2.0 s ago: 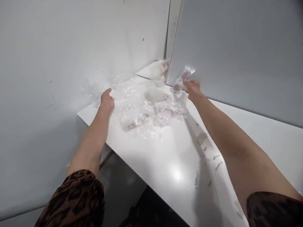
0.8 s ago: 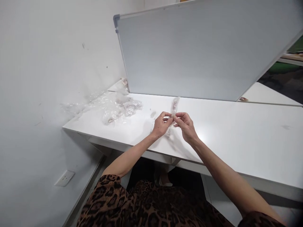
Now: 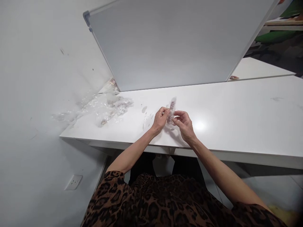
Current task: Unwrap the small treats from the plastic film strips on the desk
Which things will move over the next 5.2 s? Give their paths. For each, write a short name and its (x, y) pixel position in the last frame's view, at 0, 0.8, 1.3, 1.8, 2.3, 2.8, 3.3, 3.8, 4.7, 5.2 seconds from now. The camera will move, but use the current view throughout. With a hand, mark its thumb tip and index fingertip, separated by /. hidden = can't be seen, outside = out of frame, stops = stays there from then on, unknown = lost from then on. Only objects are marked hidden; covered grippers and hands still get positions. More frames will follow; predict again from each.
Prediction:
clear plastic film strip: (171, 112) (166, 115) (171, 113) (168, 110) (165, 116) (175, 121) (173, 116) (176, 110) (174, 113) (175, 116)
round reddish treat: (172, 105) (162, 105) hidden hidden hidden (179, 106) (174, 108) (178, 101) (184, 103) (183, 104)
round reddish treat: hidden hidden hidden hidden hidden (177, 121) (174, 121) (173, 113) (173, 114) (173, 111)
left hand: (171, 108)/(169, 114) (157, 95)/(157, 103) (177, 109)/(167, 112) (163, 101)/(163, 106) (162, 101)/(160, 106) (175, 108)/(173, 109) (171, 110)/(171, 112) (161, 99)/(165, 103) (151, 99)/(156, 104) (172, 90)/(182, 98)
right hand: (172, 118)/(176, 114) (170, 114)/(170, 113) (177, 108)/(177, 109) (181, 107)/(183, 110) (176, 116)/(174, 113) (182, 90)/(184, 99) (179, 103)/(181, 103) (178, 107)/(180, 109) (183, 105)/(183, 106) (173, 110)/(175, 106)

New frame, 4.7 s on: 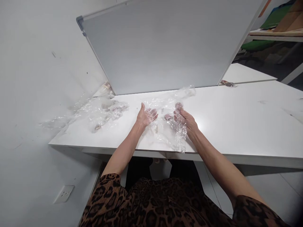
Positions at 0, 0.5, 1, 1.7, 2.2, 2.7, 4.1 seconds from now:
clear plastic film strip: (169, 117) (169, 120) (161, 115) (159, 121) (162, 125) (145, 121) (93, 113)
round reddish treat: (179, 107) (178, 107) (177, 107) hidden hidden (210, 113) (210, 113)
round reddish treat: (168, 117) (168, 115) (168, 117) (163, 118) stops
left hand: (146, 103)/(151, 107) (166, 94)/(177, 102) (139, 105)/(145, 106) (139, 112)/(140, 112) (138, 112)/(140, 114) (125, 101)/(129, 103) (131, 99)/(125, 90)
right hand: (178, 108)/(177, 109) (168, 113)/(170, 109) (179, 109)/(182, 108) (179, 120)/(176, 116) (188, 116)/(185, 113) (185, 116)/(185, 110) (209, 111)/(210, 109)

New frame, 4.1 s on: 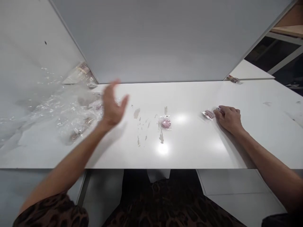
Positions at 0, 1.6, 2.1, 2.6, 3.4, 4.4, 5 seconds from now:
round reddish treat: (208, 115) hidden (231, 82) stops
round reddish treat: (166, 123) hidden (235, 79) stops
clear plastic film strip: hidden hidden hidden hidden (136, 105) (172, 128) (174, 126)
round reddish treat: hidden hidden hidden hidden (126, 98) (166, 121) (160, 118)
left hand: (127, 97)/(116, 81) (237, 105)/(222, 104) (169, 118)/(166, 109) (94, 119)/(89, 112) (96, 117)/(96, 110) (172, 122)/(170, 118) (161, 116)/(162, 114)

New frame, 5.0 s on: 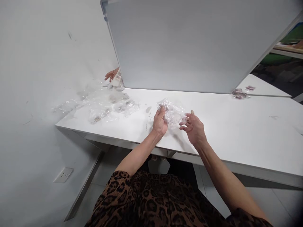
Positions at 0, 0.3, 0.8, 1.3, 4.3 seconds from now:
clear plastic film strip: (172, 114) (167, 108) (170, 117) hidden (183, 120)
round reddish treat: (163, 108) (164, 109) (166, 111) hidden (173, 112)
left hand: (165, 107)/(165, 106) (156, 104)/(157, 103) (168, 109)/(168, 110) unknown
right hand: (188, 114)/(186, 115) (195, 118)/(196, 124) (174, 125)/(173, 124) (180, 137)/(186, 126) (199, 118)/(203, 123)

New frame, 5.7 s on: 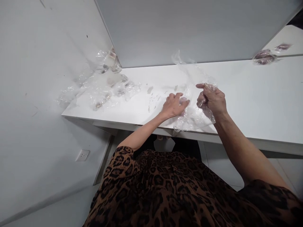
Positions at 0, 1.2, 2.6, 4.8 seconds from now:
clear plastic film strip: (194, 98) (224, 87) (209, 104) (109, 87)
left hand: (186, 102)/(181, 95) (166, 94)/(169, 95) (189, 112)/(188, 111) (132, 104)/(128, 99)
right hand: (202, 84)/(200, 86) (245, 90)/(241, 91) (220, 103)/(239, 88) unknown

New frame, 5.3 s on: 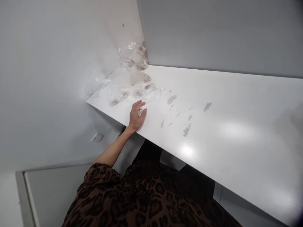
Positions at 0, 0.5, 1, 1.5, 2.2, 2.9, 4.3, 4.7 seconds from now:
clear plastic film strip: (146, 91) (146, 95) (189, 127) (208, 129) (201, 130) (205, 145) (198, 168) (217, 156)
round brown treat: (140, 94) (152, 105) (171, 121) (174, 121) (192, 110) hidden hidden hidden
round brown treat: (149, 87) (160, 97) (174, 110) (191, 125) (201, 122) (198, 133) (192, 136) (192, 125)
left hand: (145, 108)/(144, 102) (150, 92)/(150, 94) (182, 124)/(182, 116) (163, 108)/(165, 109) (175, 102)/(165, 95) (186, 117)/(183, 123) (203, 125)/(201, 125) (187, 116)/(186, 114)

